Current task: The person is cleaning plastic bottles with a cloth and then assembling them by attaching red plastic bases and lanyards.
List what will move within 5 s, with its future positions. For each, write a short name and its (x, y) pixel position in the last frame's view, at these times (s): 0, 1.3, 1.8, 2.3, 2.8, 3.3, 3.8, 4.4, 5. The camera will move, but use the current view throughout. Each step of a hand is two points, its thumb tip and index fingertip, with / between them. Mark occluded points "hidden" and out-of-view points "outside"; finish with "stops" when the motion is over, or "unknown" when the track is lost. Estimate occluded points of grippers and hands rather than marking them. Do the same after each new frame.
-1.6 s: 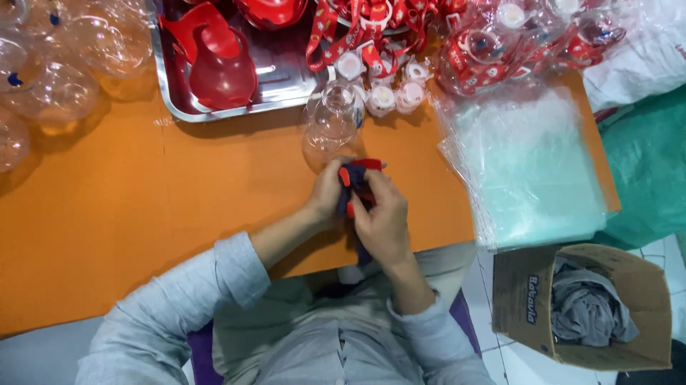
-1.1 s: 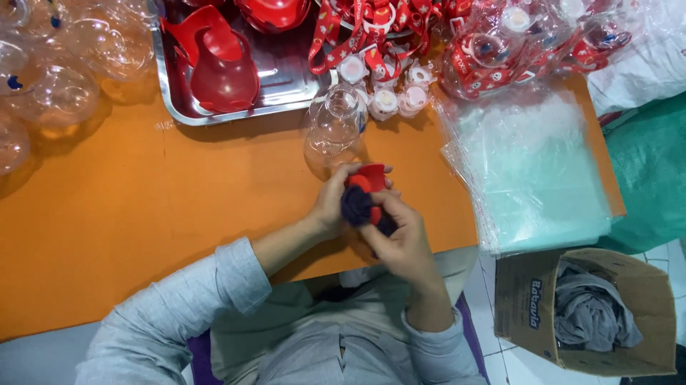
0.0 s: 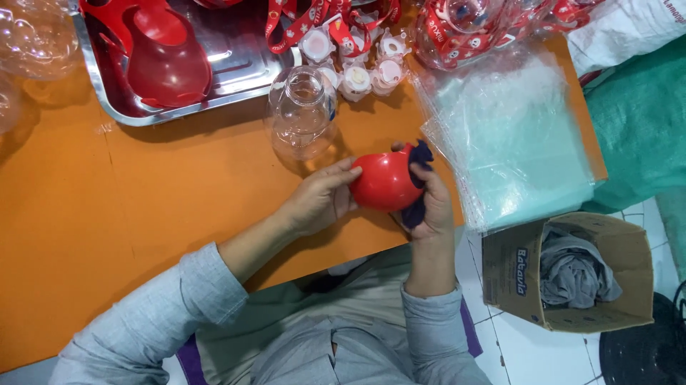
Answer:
red plastic base: (386, 181) (375, 174) (365, 184) (366, 175) (367, 166) (368, 163) (366, 167) (363, 171) (384, 186)
navy cloth: (418, 182) (375, 165) (398, 160) (365, 164) (356, 166) (361, 169) (359, 166) (390, 152) (420, 160)
left hand: (359, 167)/(372, 164) (368, 173)/(369, 166) (356, 165)/(368, 157) (352, 164)/(359, 156) (358, 193)/(367, 168) (350, 197)/(366, 173) (360, 196)/(369, 174) (367, 193)/(370, 176) (370, 198)/(383, 172)
right hand: (407, 162)/(403, 147) (348, 213)/(350, 173) (397, 192)/(399, 161) (371, 184)/(362, 154) (353, 189)/(344, 167) (356, 197)/(347, 167) (371, 184)/(363, 144) (388, 174)/(389, 136) (433, 179)/(410, 154)

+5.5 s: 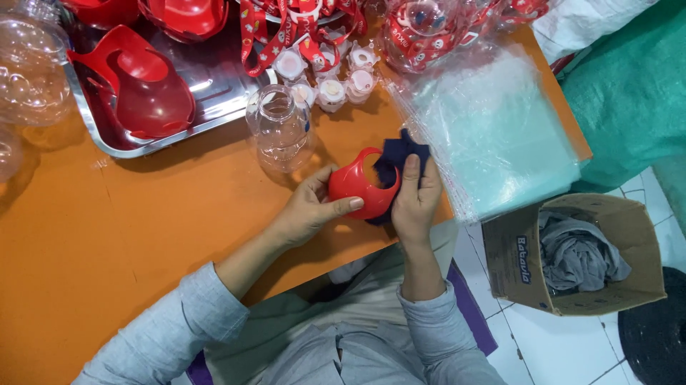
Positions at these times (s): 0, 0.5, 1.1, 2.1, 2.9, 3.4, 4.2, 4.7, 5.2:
red plastic base: (362, 187) (360, 191) (356, 195) (351, 174) (349, 175) (370, 182) (346, 191) (357, 201) (390, 159)
navy cloth: (399, 160) (343, 182) (381, 161) (356, 205) (380, 168) (389, 185) (392, 191) (407, 174) (407, 174)
left hand: (361, 201)/(354, 182) (353, 217)/(353, 194) (368, 216)/(353, 200) (336, 171)/(349, 184) (334, 164)/(356, 167) (345, 175)/(350, 152) (356, 206)/(344, 164) (350, 197)/(363, 181) (333, 152)/(235, 91)
right hand: (416, 153)/(393, 152) (348, 200)/(337, 167) (399, 159)/(376, 157) (327, 221)/(325, 211) (381, 159)/(378, 158) (415, 160)/(386, 176) (390, 169)/(392, 174) (366, 194)/(360, 167) (415, 137)/(406, 130)

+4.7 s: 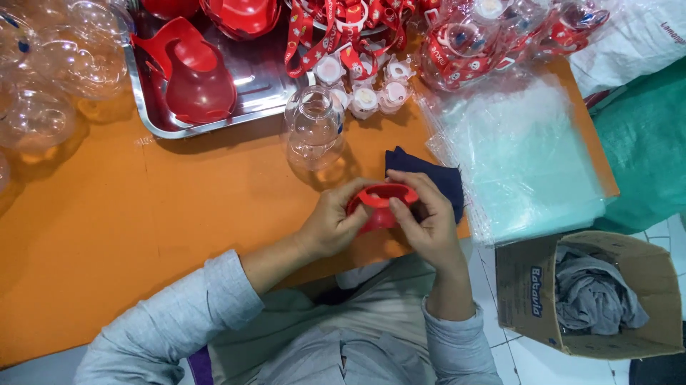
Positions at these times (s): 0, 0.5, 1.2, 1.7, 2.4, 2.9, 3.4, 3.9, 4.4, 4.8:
red plastic base: (381, 205) (418, 170) (370, 156) (347, 177) (348, 179) (351, 179) (352, 175) (357, 177) (359, 177) (363, 183)
clear duck-shaped bottle: (315, 128) (315, 128) (338, 175) (325, 158) (339, 158) (339, 156) (335, 156) (327, 157) (319, 165) (328, 186)
left hand: (374, 201)/(389, 187) (363, 155)/(283, 87) (328, 187)/(336, 131) (323, 178)/(334, 128) (332, 162)/(339, 129) (343, 157)/(334, 152) (319, 147)/(339, 132) (290, 134)/(322, 125) (296, 143)/(335, 132) (304, 164)/(340, 152)
right hand: (391, 200)/(388, 173) (445, 151)/(438, 143) (379, 146)/(369, 127) (360, 156)/(348, 146) (362, 153)/(347, 146) (374, 149)/(359, 144) (382, 158)/(367, 143) (383, 177)/(365, 150) (380, 188)/(362, 154) (381, 192)/(362, 165)

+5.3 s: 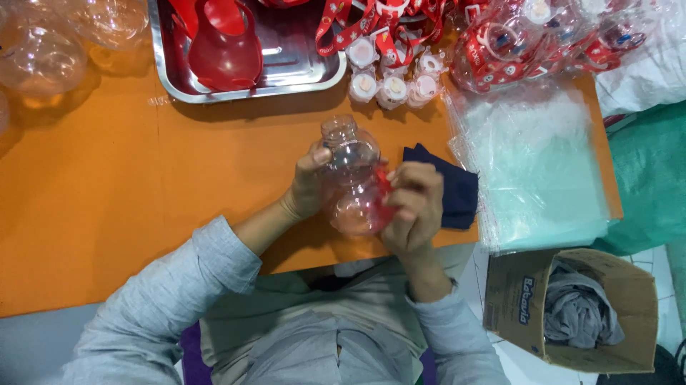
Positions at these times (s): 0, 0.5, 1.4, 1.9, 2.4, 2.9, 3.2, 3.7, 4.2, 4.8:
red plastic base: (378, 199) (386, 192) (371, 205) (376, 158) (373, 132) (372, 139) (370, 138) (375, 136) (376, 141) (370, 145)
clear duck-shaped bottle: (353, 178) (352, 176) (366, 190) (371, 153) (374, 124) (373, 133) (369, 132) (374, 132) (376, 136) (371, 143)
left hand: (330, 149)/(370, 142) (325, 146)/(354, 134) (367, 173)/(391, 142) (326, 125)/(355, 106) (386, 173)/(375, 103) (386, 181)/(383, 112) (374, 178)/(374, 107) (371, 179)/(373, 105) (369, 180)/(373, 105) (364, 192)/(369, 112)
right hand: (411, 219)/(386, 202) (412, 186)/(378, 151) (358, 211)/(367, 171) (344, 205)/(400, 125) (385, 157)/(394, 99) (375, 170)/(392, 109) (368, 168)/(388, 112) (362, 173)/(392, 115) (360, 172)/(398, 108) (360, 178)/(391, 120)

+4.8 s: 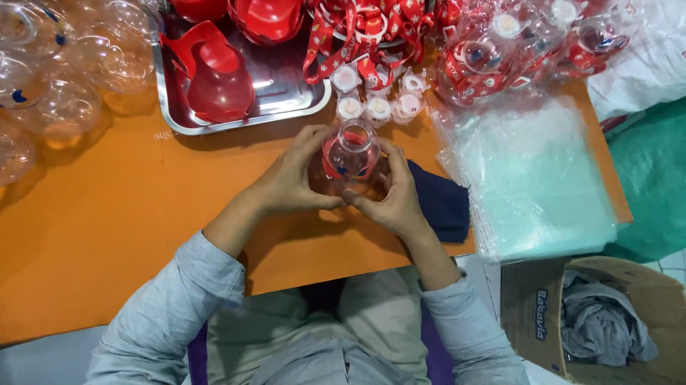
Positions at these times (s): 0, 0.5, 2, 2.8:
red plastic base: (349, 163) (343, 159) (335, 148) (335, 148)
clear duck-shaped bottle: (349, 160) (343, 160) (335, 153) (335, 153)
left hand: (346, 207)/(346, 132) (335, 204)/(340, 121) (282, 122)/(307, 101) outside
right hand: (341, 194)/(369, 138) (355, 182)/(364, 140) (341, 21)/(340, 7) outside

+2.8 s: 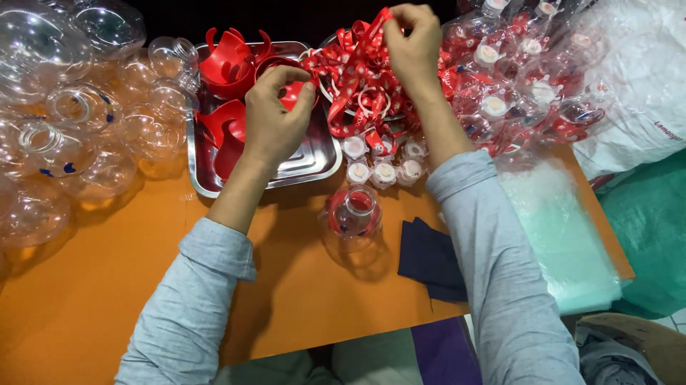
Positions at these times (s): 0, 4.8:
red lanyard with white ring: (370, 37) (442, 163)
bunch of red lanyards: (370, 83) (405, 101)
left hand: (310, 83)/(312, 81) (419, 81)/(437, 64)
right hand: (389, 17)/(381, 19) (466, 189)/(467, 180)

